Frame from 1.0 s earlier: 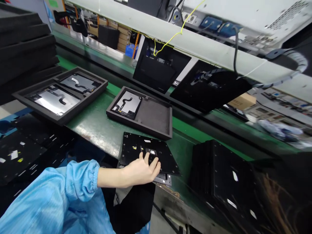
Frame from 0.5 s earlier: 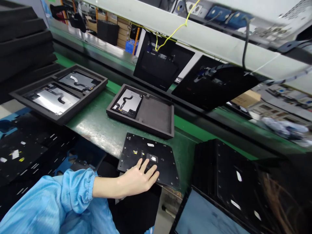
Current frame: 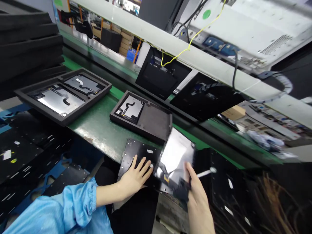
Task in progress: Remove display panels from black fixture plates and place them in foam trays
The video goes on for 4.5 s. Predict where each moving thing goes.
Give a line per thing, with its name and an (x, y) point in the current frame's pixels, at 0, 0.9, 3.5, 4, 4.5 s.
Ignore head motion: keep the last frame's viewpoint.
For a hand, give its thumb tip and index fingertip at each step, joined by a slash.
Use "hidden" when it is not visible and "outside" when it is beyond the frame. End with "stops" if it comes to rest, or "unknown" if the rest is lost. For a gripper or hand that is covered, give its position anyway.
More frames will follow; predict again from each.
black fixture plate with white and yellow labels: (144, 164) (148, 164) hidden hidden (240, 194)
display panel with flex cable: (175, 162) (154, 117) (158, 119) stops
small metal pry tool: (205, 173) (160, 107) hidden hidden outside
left hand: (149, 186)/(153, 168) (148, 184)/(154, 166) (232, 170)/(230, 174) (161, 171)/(164, 168) (162, 174)/(165, 169)
right hand: (183, 163)/(179, 162) (156, 113)/(155, 115) unknown

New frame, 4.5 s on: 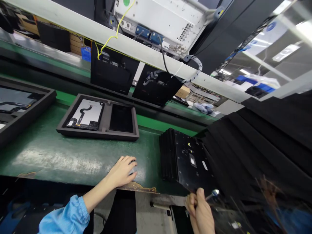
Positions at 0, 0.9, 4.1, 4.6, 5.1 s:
small metal pry tool: (211, 196) (208, 184) (98, 182) (91, 199) outside
left hand: (135, 173)/(137, 166) (134, 172)/(137, 167) outside unknown
right hand: (200, 188)/(191, 204) (195, 181)/(193, 194) (107, 171)/(104, 166) (88, 196)/(89, 184) outside/(114, 221)

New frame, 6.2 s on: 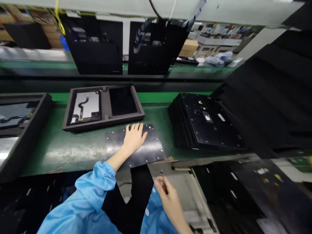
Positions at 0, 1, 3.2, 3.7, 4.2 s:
display panel with flex cable: hidden hidden hidden (138, 101) (122, 103)
small metal pry tool: (163, 180) (159, 171) hidden (162, 98) (137, 89)
left hand: (145, 133)/(142, 124) (148, 137)/(145, 126) (146, 162)/(149, 151) (147, 167)/(143, 148) (146, 168)/(142, 148)
right hand: (156, 180)/(155, 182) (161, 174)/(156, 173) unknown

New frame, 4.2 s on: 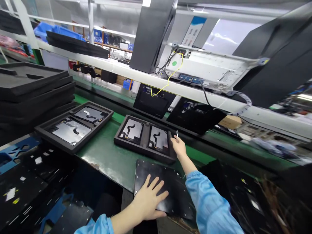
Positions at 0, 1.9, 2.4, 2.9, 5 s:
plain black fixture plate: (163, 190) hidden hidden (278, 231) hidden
small metal pry tool: (177, 136) hidden hidden outside (125, 179)

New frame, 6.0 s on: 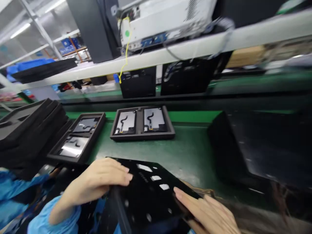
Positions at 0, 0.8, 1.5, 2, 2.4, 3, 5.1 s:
black fixture plate with three white labels: (151, 195) (164, 162) (162, 165) stops
small metal pry tool: (148, 184) (194, 201) (194, 205) (194, 206) (195, 207) (196, 203) hidden
left hand: (114, 181)/(131, 183) (148, 166)/(150, 158) (178, 156)/(172, 145) (178, 157)/(173, 146) (178, 157)/(173, 146) (178, 159)/(174, 146) (174, 180)/(181, 173)

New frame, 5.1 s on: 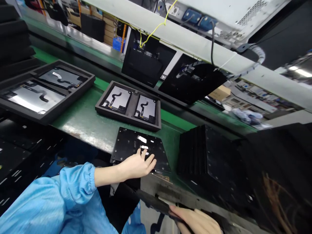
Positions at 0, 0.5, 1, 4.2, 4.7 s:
black fixture plate with three white labels: (140, 149) (138, 149) (139, 151) (155, 148) (155, 148)
display panel with flex cable: hidden hidden (176, 128) hidden (142, 149)
small metal pry tool: hidden hidden (202, 121) (87, 108) (162, 132)
left hand: (148, 164)/(156, 159) (142, 170)/(151, 161) (143, 172)/(151, 161) unknown

